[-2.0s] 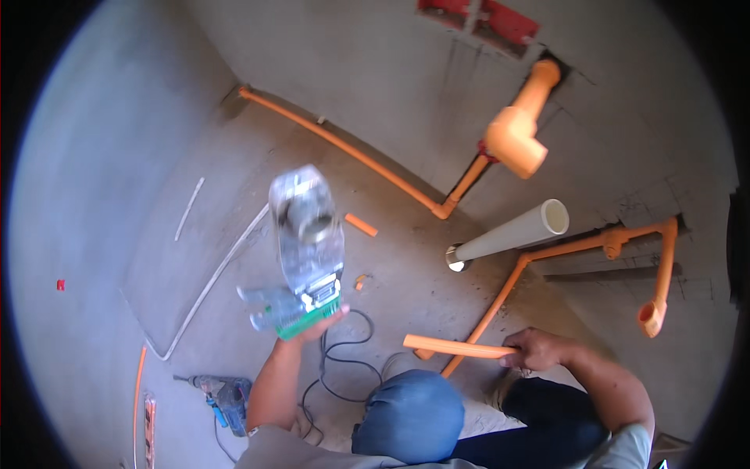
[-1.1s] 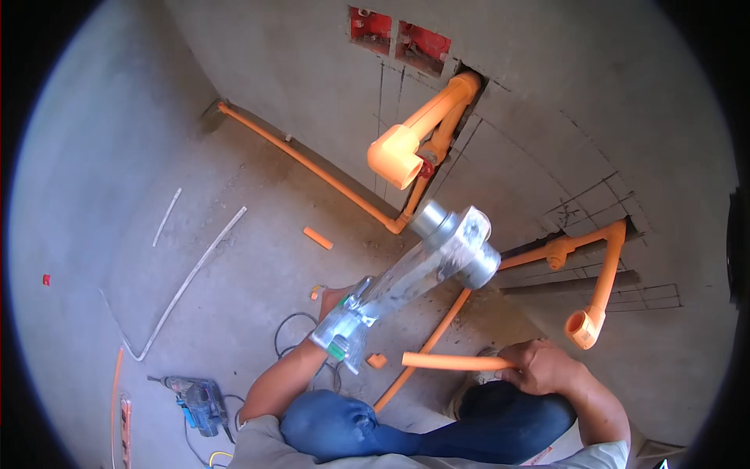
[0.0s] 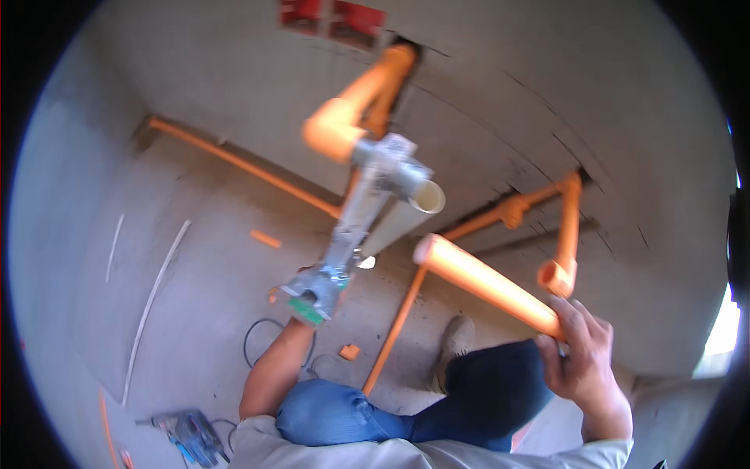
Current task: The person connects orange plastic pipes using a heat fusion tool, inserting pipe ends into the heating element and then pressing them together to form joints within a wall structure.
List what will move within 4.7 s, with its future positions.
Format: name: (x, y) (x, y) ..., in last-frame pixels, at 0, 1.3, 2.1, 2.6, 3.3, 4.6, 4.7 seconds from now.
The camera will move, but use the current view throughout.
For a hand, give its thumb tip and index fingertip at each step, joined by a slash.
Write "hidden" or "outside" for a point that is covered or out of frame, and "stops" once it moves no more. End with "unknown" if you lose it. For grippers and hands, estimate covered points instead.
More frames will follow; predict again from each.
silver and green pipe fusion welder: (352, 229) (293, 268) (284, 268) (309, 268) (352, 235) stops
straight orange plastic pipe: (504, 295) (626, 247) (607, 252) (622, 206) (477, 300) (488, 246) (487, 244)
left hand: (344, 278)/(336, 269) (330, 275)/(319, 263) (330, 282)/(316, 267) (333, 261)/(324, 251) (338, 263)/(334, 258) (326, 258)/(335, 253) (330, 259)/(338, 252)
right hand: (538, 334)/(552, 296) (591, 287)/(604, 250) (590, 280)/(598, 257) (619, 245)/(620, 221) (497, 345)/(499, 293) (502, 275)/(508, 223) (503, 273)/(509, 222)

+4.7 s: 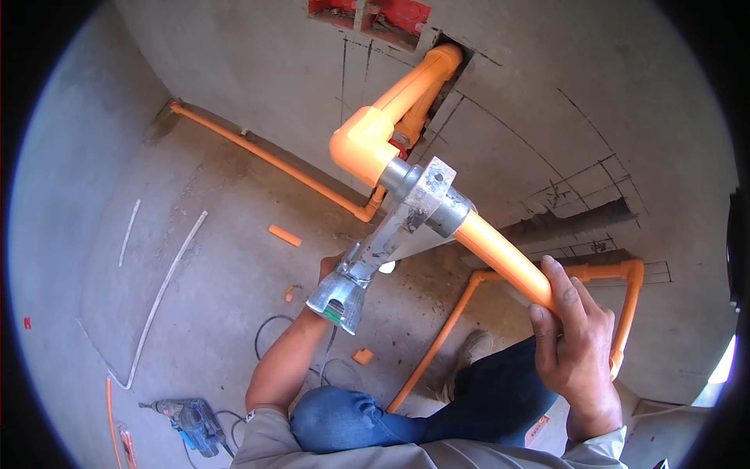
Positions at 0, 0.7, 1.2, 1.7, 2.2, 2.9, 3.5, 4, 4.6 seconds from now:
right hand: (536, 307)/(550, 256) (540, 301)/(545, 258) (535, 296)/(532, 265) (539, 293)/(521, 293) (531, 294)/(528, 262) (535, 296)/(537, 259) (532, 307)/(534, 267) stops

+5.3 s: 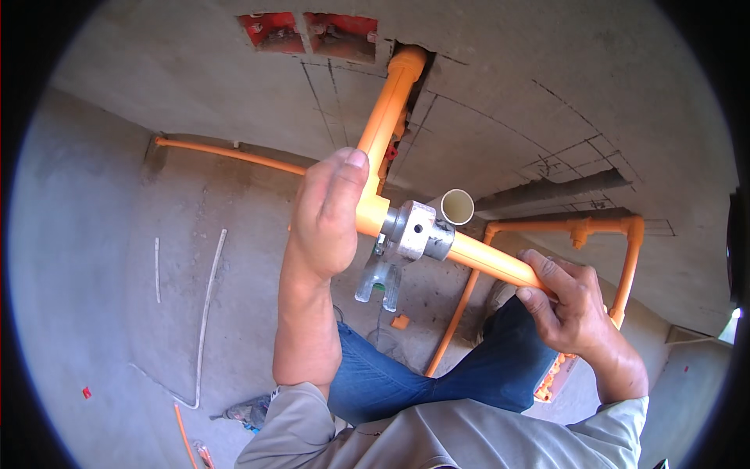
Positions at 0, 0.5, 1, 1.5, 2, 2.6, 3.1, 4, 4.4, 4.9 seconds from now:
right hand: (522, 287)/(525, 254) (520, 287)/(522, 255) (519, 286)/(517, 259) (518, 282)/(514, 262) (515, 284)/(509, 265) (514, 283)/(510, 257) (514, 283)/(511, 254) (510, 277)/(536, 239) (512, 275)/(531, 237) (510, 277)/(528, 239)

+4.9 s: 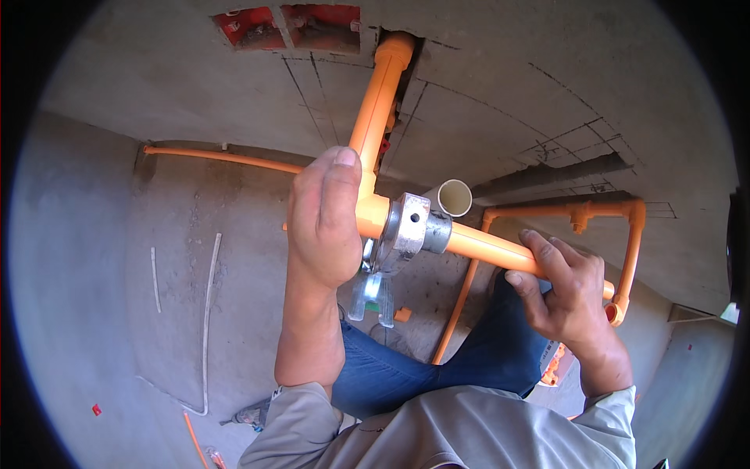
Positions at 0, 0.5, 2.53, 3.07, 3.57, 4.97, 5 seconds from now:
straight orange plastic pipe: (524, 258) (525, 257) (524, 248) (522, 253) (530, 247) stops
left hand: (341, 149)/(349, 184) (340, 150)/(346, 184) (306, 119)/(324, 143) (367, 141)/(371, 169) (368, 136)/(366, 170) (312, 230)/(316, 204) (325, 248)/(325, 219)
right hand: (511, 271)/(528, 230) (509, 272)/(526, 234) (485, 249)/(507, 233) (516, 263)/(536, 227) (524, 255)/(537, 221) stops

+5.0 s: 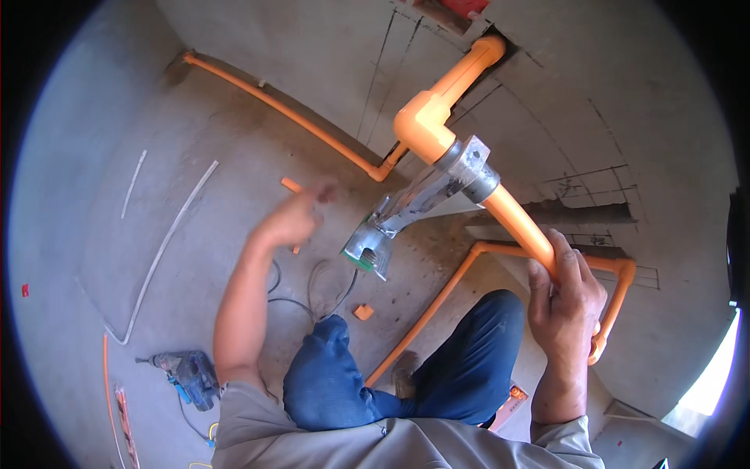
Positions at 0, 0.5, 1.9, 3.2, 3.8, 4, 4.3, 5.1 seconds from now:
left hand: (327, 204)/(338, 178) (391, 216)/(392, 208) (384, 219)/(386, 207) (388, 219)/(389, 210) (384, 219)/(387, 210) (382, 217)/(385, 208) (377, 213)/(384, 206) (382, 220)/(384, 209)
right hand: (537, 259)/(551, 230) (531, 263)/(553, 232) (522, 263)/(534, 245) (526, 264)/(550, 232) stops

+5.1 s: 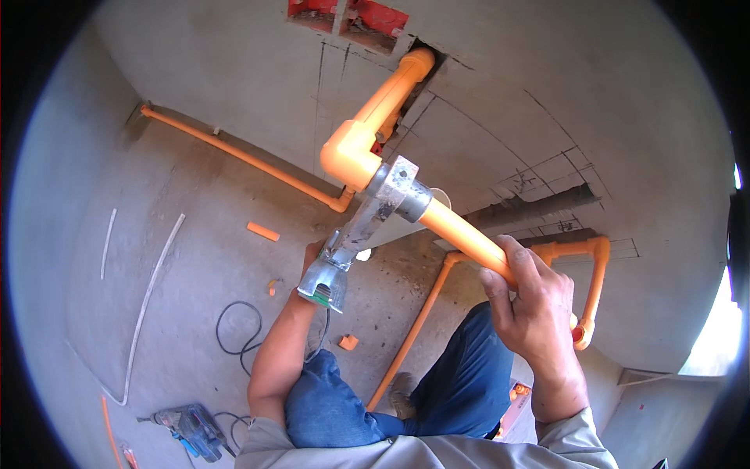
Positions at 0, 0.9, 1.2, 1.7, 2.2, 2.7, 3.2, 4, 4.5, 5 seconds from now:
silver and green pipe fusion welder: (361, 229) (354, 234) (348, 230) (356, 230) (375, 232) (375, 237) (406, 235) (403, 273) (235, 279) (203, 250)
straight orange plastic pipe: (495, 257) (495, 261) (504, 261) (491, 76) (384, 71) (386, 74) (409, 62) (407, 57) (419, 58) (400, 57)
left hand: (348, 249)/(349, 238) (344, 245)/(346, 237) (349, 250)/(343, 238) (337, 244)/(339, 238) (353, 248)/(354, 237) (355, 253)/(356, 246) (364, 256)/(363, 258) (346, 281)/(341, 274) (244, 332)/(237, 328) (214, 291)/(203, 286)
right hand: (486, 271)/(506, 236) (493, 269)/(501, 261) (503, 269)/(514, 277) (460, 132)/(464, 106) (367, 112)/(401, 86) (370, 120)/(408, 96) (399, 105)/(411, 92) (397, 94)/(411, 77) (396, 95)/(415, 82) (392, 103)/(406, 87)

